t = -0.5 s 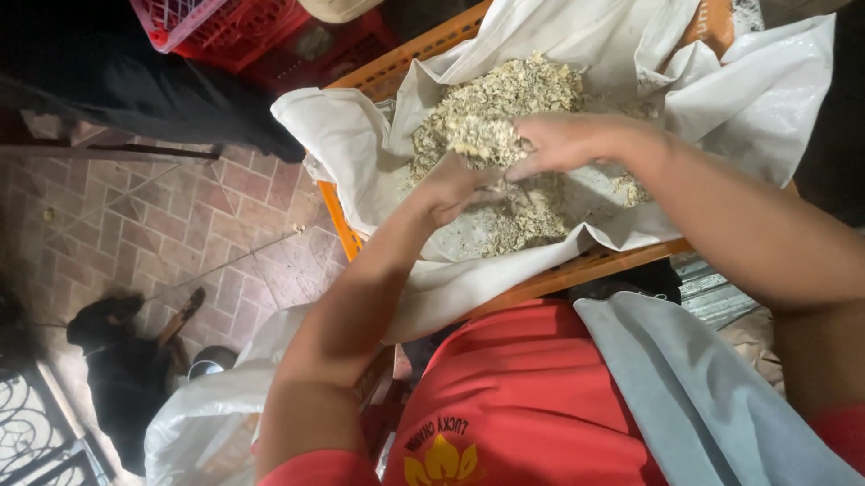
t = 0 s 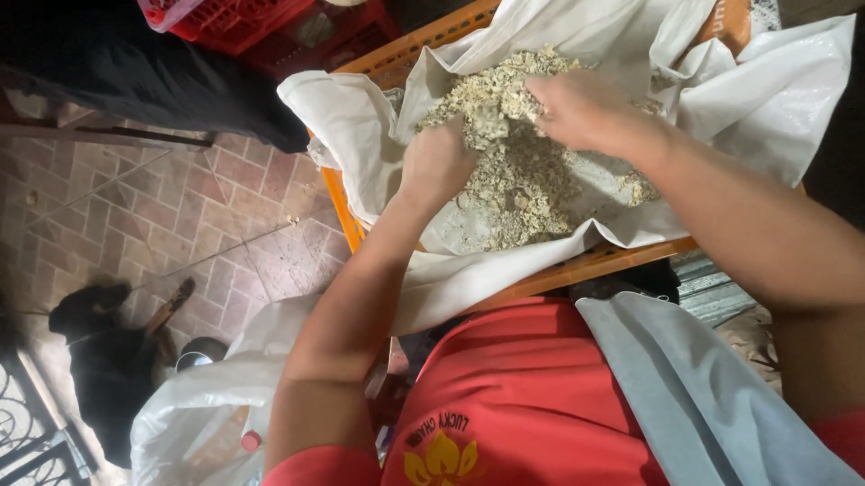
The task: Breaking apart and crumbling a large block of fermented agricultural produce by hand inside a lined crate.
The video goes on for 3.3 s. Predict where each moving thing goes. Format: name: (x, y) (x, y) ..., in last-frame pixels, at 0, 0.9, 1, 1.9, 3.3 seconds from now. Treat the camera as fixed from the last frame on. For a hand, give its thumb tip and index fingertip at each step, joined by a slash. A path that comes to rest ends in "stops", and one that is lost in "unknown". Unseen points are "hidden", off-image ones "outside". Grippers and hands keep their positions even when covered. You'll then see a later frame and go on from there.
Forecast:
pale yellowish crumbly block of fermented produce: (495, 108) (503, 120) (501, 121) (503, 145) (501, 127)
left hand: (460, 154)/(458, 146) (504, 149)/(469, 96) (500, 144)/(470, 107) (431, 162)/(467, 112) (457, 164)/(468, 145)
right hand: (543, 119)/(551, 121) (545, 141)/(525, 110) (550, 137)/(556, 138) (547, 79)/(526, 90) (545, 146)/(529, 93)

